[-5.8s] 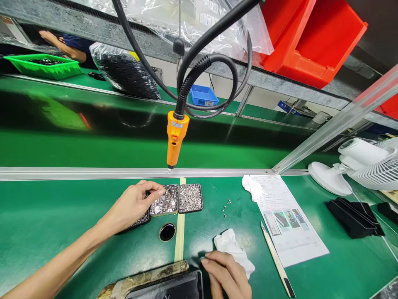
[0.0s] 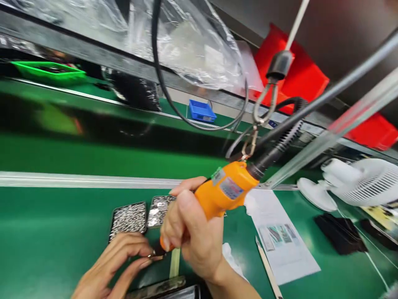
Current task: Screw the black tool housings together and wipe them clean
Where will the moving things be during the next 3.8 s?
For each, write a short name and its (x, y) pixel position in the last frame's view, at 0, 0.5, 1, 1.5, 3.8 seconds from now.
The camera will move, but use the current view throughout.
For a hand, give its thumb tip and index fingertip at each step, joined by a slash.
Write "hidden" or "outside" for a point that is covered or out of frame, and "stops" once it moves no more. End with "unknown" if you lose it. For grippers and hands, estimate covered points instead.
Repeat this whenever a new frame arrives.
orange electric screwdriver: (213, 198) (206, 201) (194, 201) (182, 205) (202, 244)
small silver screw: (154, 257) (152, 261) (150, 262) (143, 260) (111, 296)
left hand: (144, 258)/(147, 249) (144, 261)/(151, 261) (141, 261)/(150, 261) (136, 259)/(148, 259) unknown
right hand: (177, 191)/(172, 196) (170, 201)/(167, 204) (165, 203)/(160, 202) (151, 207)/(148, 207) (197, 225)/(179, 237)

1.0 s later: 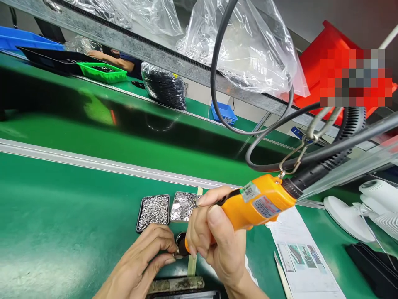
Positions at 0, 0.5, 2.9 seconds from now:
orange electric screwdriver: (241, 208) (227, 210) (266, 261)
small silver screw: (176, 256) (170, 252) (161, 286)
right hand: (212, 205)/(206, 203) (196, 207)/(192, 206) (249, 236)/(232, 245)

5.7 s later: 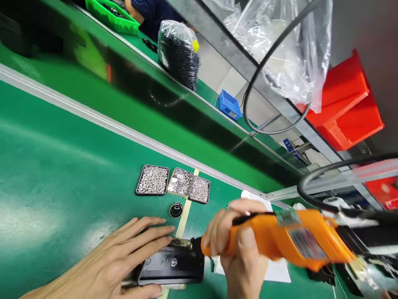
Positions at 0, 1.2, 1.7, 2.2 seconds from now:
orange electric screwdriver: (274, 236) (227, 150) stops
black tool housing: (172, 265) hidden hidden (196, 248)
white wiping cloth: (218, 265) (225, 255) (225, 253) (238, 278)
right hand: (247, 224)/(241, 205) (219, 260)/(216, 250) (219, 255)/(214, 255) (243, 274)/(233, 275)

